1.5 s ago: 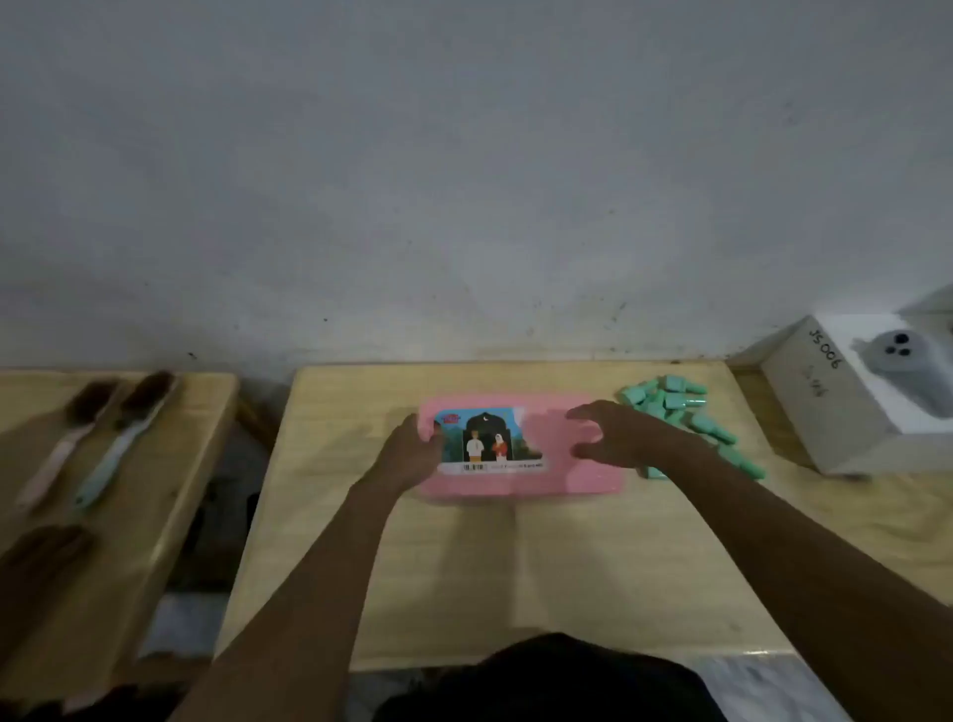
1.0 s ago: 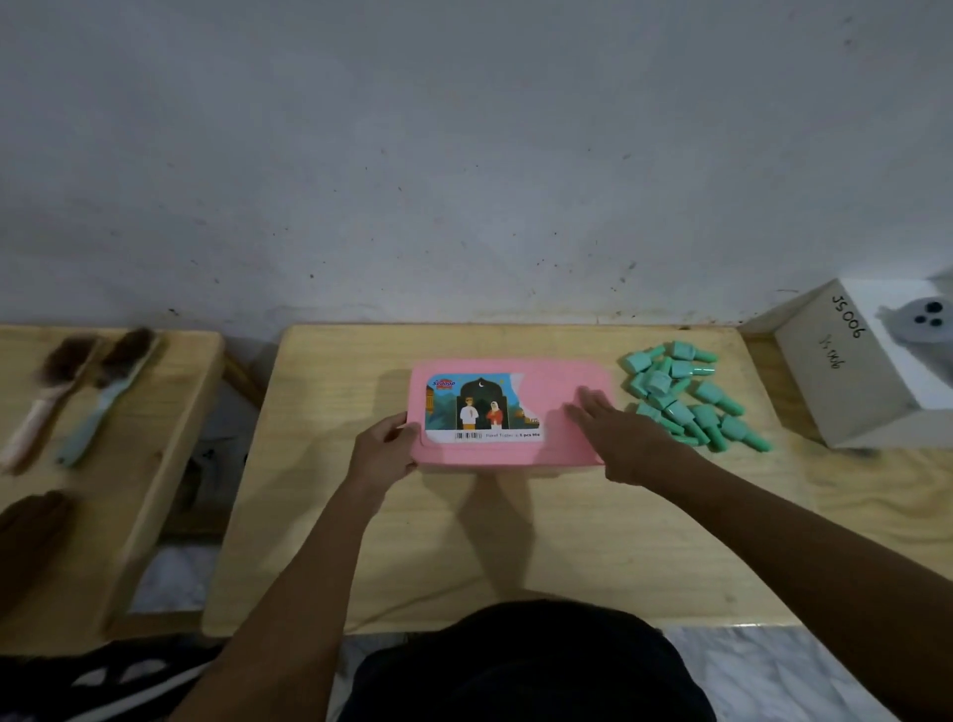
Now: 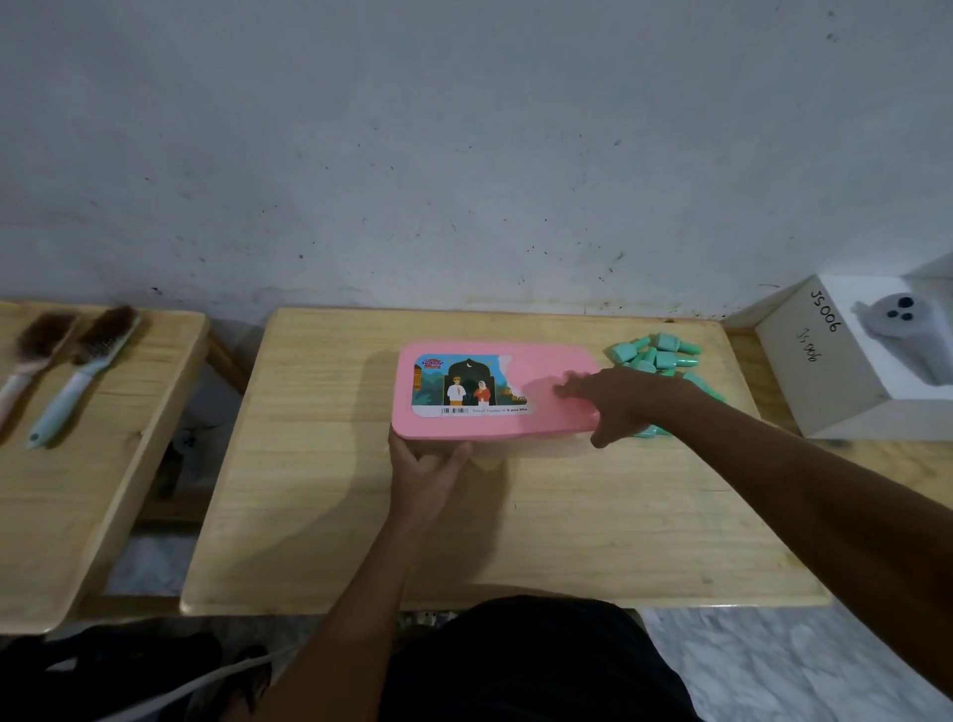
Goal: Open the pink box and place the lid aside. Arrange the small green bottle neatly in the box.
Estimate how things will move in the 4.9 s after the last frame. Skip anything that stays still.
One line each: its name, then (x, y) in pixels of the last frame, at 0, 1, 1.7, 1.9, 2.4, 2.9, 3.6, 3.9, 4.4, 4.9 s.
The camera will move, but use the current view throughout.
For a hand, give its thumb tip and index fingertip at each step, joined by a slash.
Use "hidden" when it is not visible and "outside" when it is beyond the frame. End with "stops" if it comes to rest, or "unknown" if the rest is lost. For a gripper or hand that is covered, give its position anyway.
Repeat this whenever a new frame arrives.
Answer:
pink lid with picture label: (496, 390) (524, 308) (339, 381) (337, 411) (334, 430) stops
clear plastic box: (503, 448) (496, 401) stops
small green bottle: hidden hidden (637, 405) (637, 405) (637, 405) (637, 405) (642, 412) (638, 413) (610, 344) (534, 354)
small green bottle: hidden (649, 426) (649, 426) (649, 426) (649, 426) (649, 426) (661, 417) (655, 424) (672, 369) (576, 363)
left hand: (471, 450)/(415, 415) (418, 396)/(377, 399) (284, 382)/(286, 388) (287, 410)/(283, 420) (391, 402)/(397, 413) (465, 362)/(465, 360) (637, 404)/(635, 400) (637, 411)/(643, 404) (620, 324)/(620, 333) (543, 350)/(533, 341)
right hand: (594, 438)/(552, 380) (576, 298)/(569, 282) (490, 401)/(492, 367) (554, 405)/(579, 366) (601, 414)/(603, 385) (656, 428)/(653, 418) (675, 435)/(664, 422) (666, 440)/(654, 430) (698, 364)/(685, 395) (579, 351)/(588, 358)

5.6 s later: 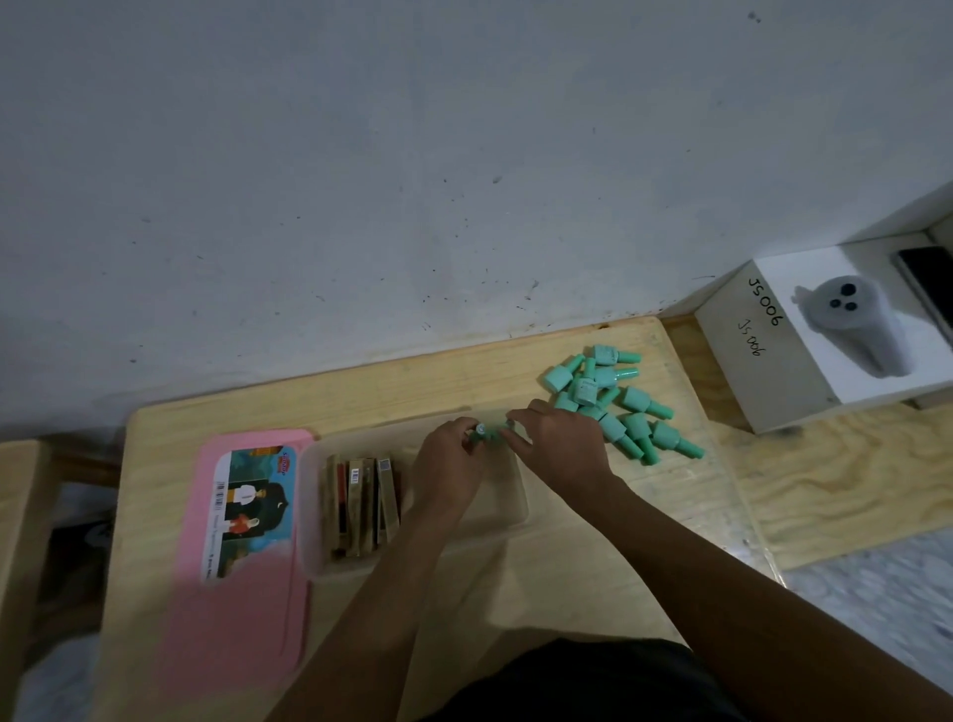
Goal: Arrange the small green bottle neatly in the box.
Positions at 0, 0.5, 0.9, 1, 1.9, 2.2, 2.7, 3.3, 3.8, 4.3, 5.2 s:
small green bottle: (585, 387) (585, 387) (585, 387) (585, 387) (589, 375) (603, 373) (488, 413) (471, 463) (480, 440) stops
small green bottle: (675, 439) (675, 439) (675, 439) (675, 439) (691, 418) (673, 399) (555, 449) (507, 440) stops
left hand: (478, 437)/(483, 420) (483, 431)/(476, 414) (570, 442)/(569, 433) (591, 432)/(586, 418) (599, 383)/(581, 373) (613, 367)/(606, 373) (493, 405)/(483, 410) (476, 461)/(467, 455) (485, 444)/(479, 438) (488, 446)/(478, 432) (612, 462)/(628, 426)
right hand: (504, 429)/(516, 419) (509, 426)/(518, 414) (646, 453)/(647, 442) (670, 465)/(671, 452) (699, 415)/(701, 410) (713, 381)/(696, 400) (574, 433)/(578, 441) (509, 445)/(520, 431) (518, 446)/(521, 430) (517, 450)/(520, 430) (666, 447)/(659, 433)

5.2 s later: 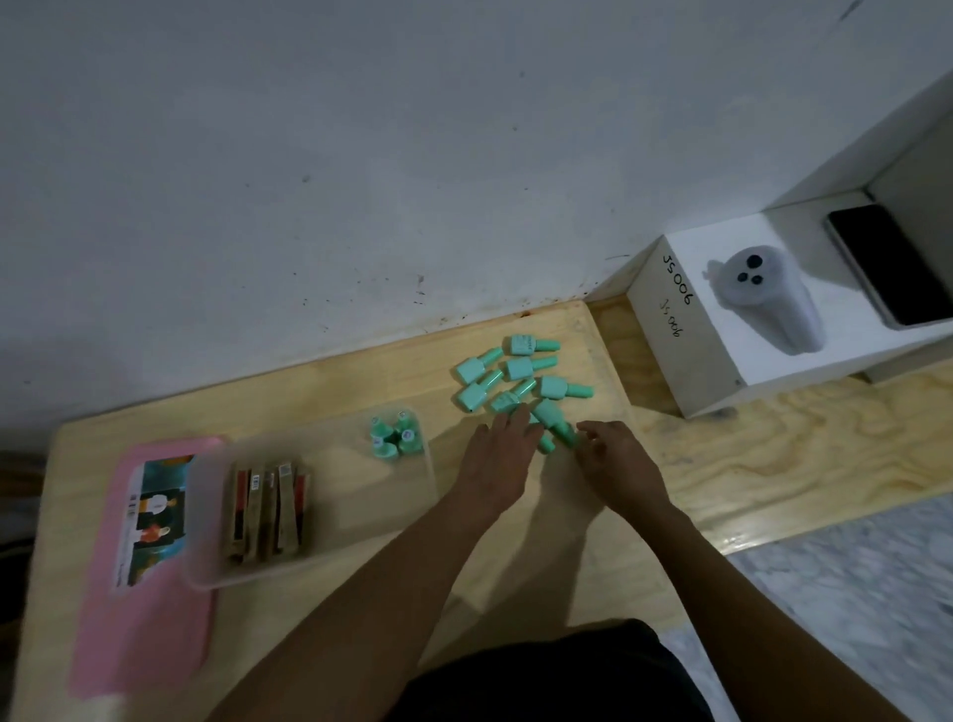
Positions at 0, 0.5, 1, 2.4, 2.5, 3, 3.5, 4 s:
small green bottle: (539, 436) (535, 422) (448, 432) (383, 463) stops
small green bottle: (554, 421) (568, 412) (524, 429) (407, 457) (407, 457) (406, 453) (407, 459) (409, 452)
left hand: (520, 455)/(538, 418) (530, 428)/(528, 417) (445, 407)/(457, 409) (378, 469)/(378, 452) (378, 468)/(379, 449) (380, 464)/(386, 446) (378, 462)/(370, 445) (522, 433)/(518, 409)
right hand: (580, 437)/(577, 423) (580, 422)/(583, 412) (553, 404)/(543, 424) (410, 453)/(421, 447) (410, 456)/(420, 446) (414, 463)/(415, 449) (419, 452)/(423, 440) (592, 419)/(590, 412)

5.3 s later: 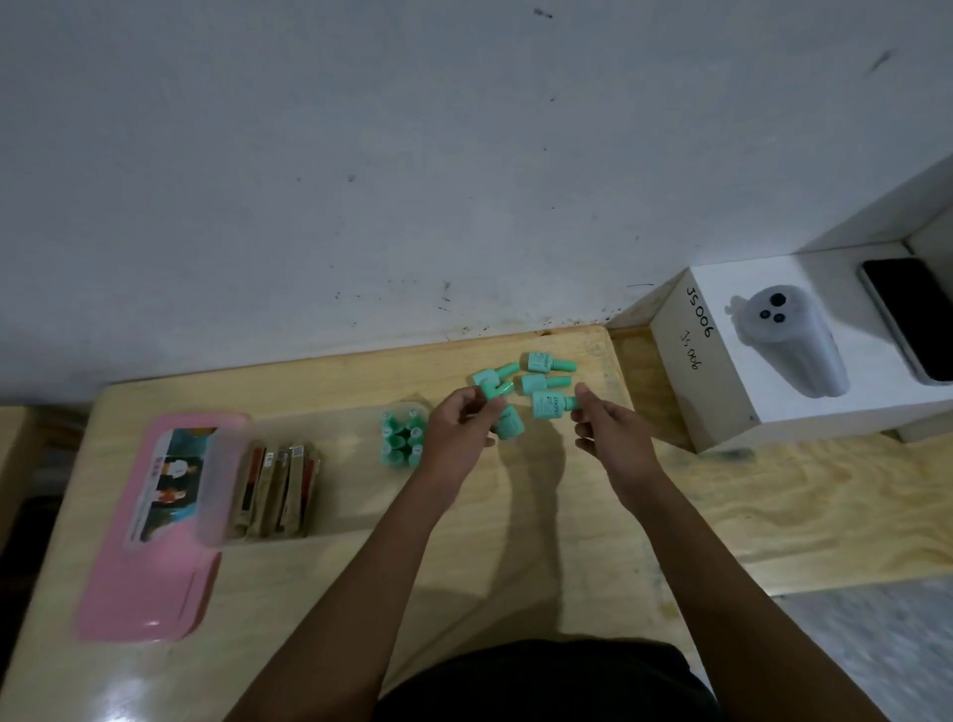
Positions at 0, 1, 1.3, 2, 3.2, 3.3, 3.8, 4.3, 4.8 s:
small green bottle: (503, 415) (359, 476) (360, 479) (386, 468) stops
small green bottle: (554, 403) (411, 462) (413, 466) (410, 464) hidden hidden hidden hidden (412, 463)
small green bottle: (493, 398) (493, 398) (493, 398) (493, 398) (493, 398) (496, 399) (507, 399) (463, 409) (374, 439)
small green bottle: (542, 383) (542, 383) (542, 383) (542, 383) (542, 383) (542, 383) (533, 388) (530, 387) (447, 437)
left hand: (499, 398)/(496, 392) (359, 479)/(352, 469) (364, 485)/(358, 478) (388, 477)/(390, 464) (507, 427)/(499, 392) (510, 421)/(498, 382) (503, 406)/(499, 391) (470, 373)/(476, 385) (366, 407)/(378, 419)
right hand: (580, 387)/(566, 406) (403, 467)/(424, 455) (407, 479)/(427, 462) (409, 473)/(426, 460) (566, 437)/(566, 416) (569, 432)/(568, 407) (548, 398)/(546, 386) (564, 386)/(553, 396) (478, 423)/(474, 426)

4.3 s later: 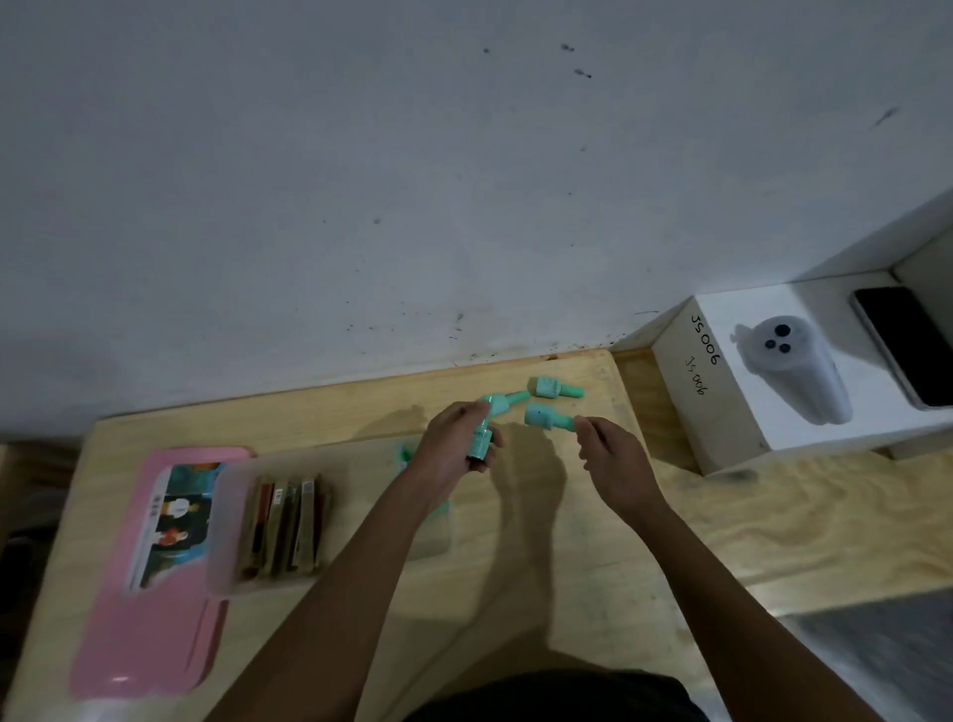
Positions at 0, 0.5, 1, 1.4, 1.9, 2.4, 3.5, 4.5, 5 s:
small green bottle: (479, 441) (397, 471) (384, 506) (397, 507) (406, 515) (406, 518) hidden hidden hidden
small green bottle: (546, 418) (470, 476) (423, 532) (423, 522) (424, 519) (425, 522) hidden hidden (428, 524)
small green bottle: (502, 402) (502, 402) (502, 402) (502, 402) (502, 402) (502, 402) (507, 402) (501, 403) (436, 445)
small green bottle: (552, 387) (552, 387) (552, 387) (552, 387) (552, 387) (552, 387) (552, 387) (559, 399) (502, 435)
left hand: (487, 406)/(493, 417) (389, 446)/(398, 457) (367, 491)/(367, 485) (389, 516)/(388, 499) (398, 528)/(404, 504) (404, 531)/(405, 513) (515, 420)/(502, 391) (494, 388)/(510, 395) (437, 427)/(444, 434)
right hand: (580, 417)/(567, 426) (503, 461)/(497, 462) (426, 512)/(441, 517) (434, 523)/(447, 535) (436, 534)/(446, 518) (441, 530)/(446, 515) (575, 446)/(580, 423) (581, 390)/(576, 400) (534, 418)/(522, 424)

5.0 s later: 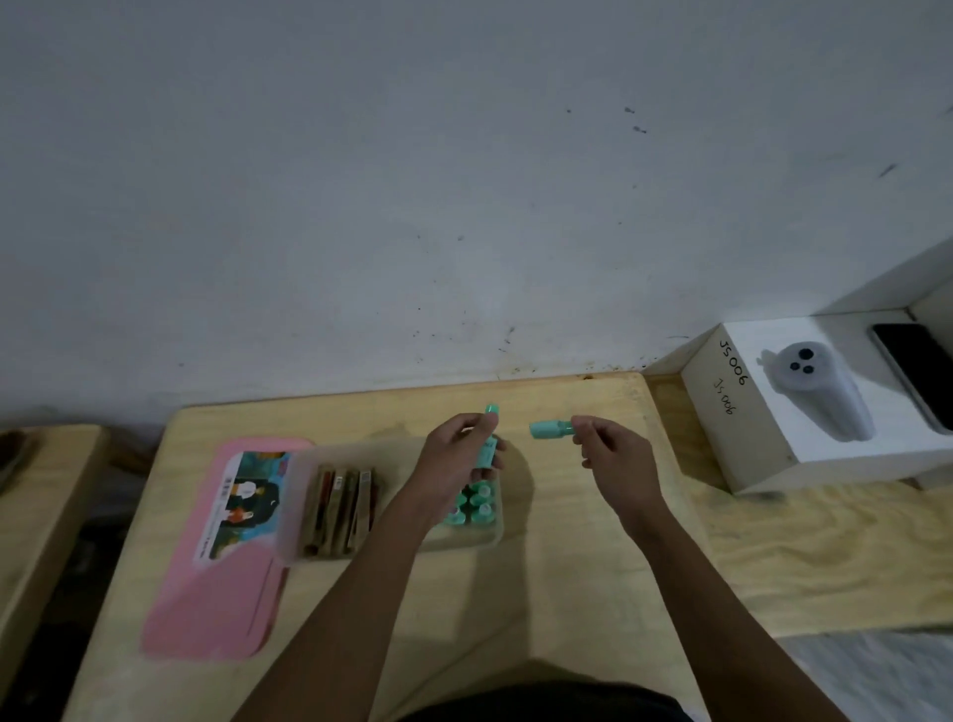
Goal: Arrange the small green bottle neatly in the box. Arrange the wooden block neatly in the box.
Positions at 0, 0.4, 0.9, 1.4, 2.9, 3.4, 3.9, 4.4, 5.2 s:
small green bottle: (487, 441) (442, 473) (442, 502) (444, 526) (456, 531) (456, 540) stops
small green bottle: (551, 429) (519, 459) (497, 499) (478, 530) stops
left hand: (494, 418)/(498, 427) (441, 444)/(450, 453) (444, 488)/(442, 485) (446, 520)/(447, 504) (459, 534)/(461, 520) (302, 493)/(287, 481) (281, 518)/(286, 518) stops
right hand: (581, 415)/(569, 421) (538, 457)/(531, 446) (521, 501)/(505, 488) (490, 524)/(477, 513) (484, 518)/(473, 508) (429, 497)/(425, 486) (305, 539)/(302, 509) (298, 518)/(321, 502) (309, 507)/(321, 500)

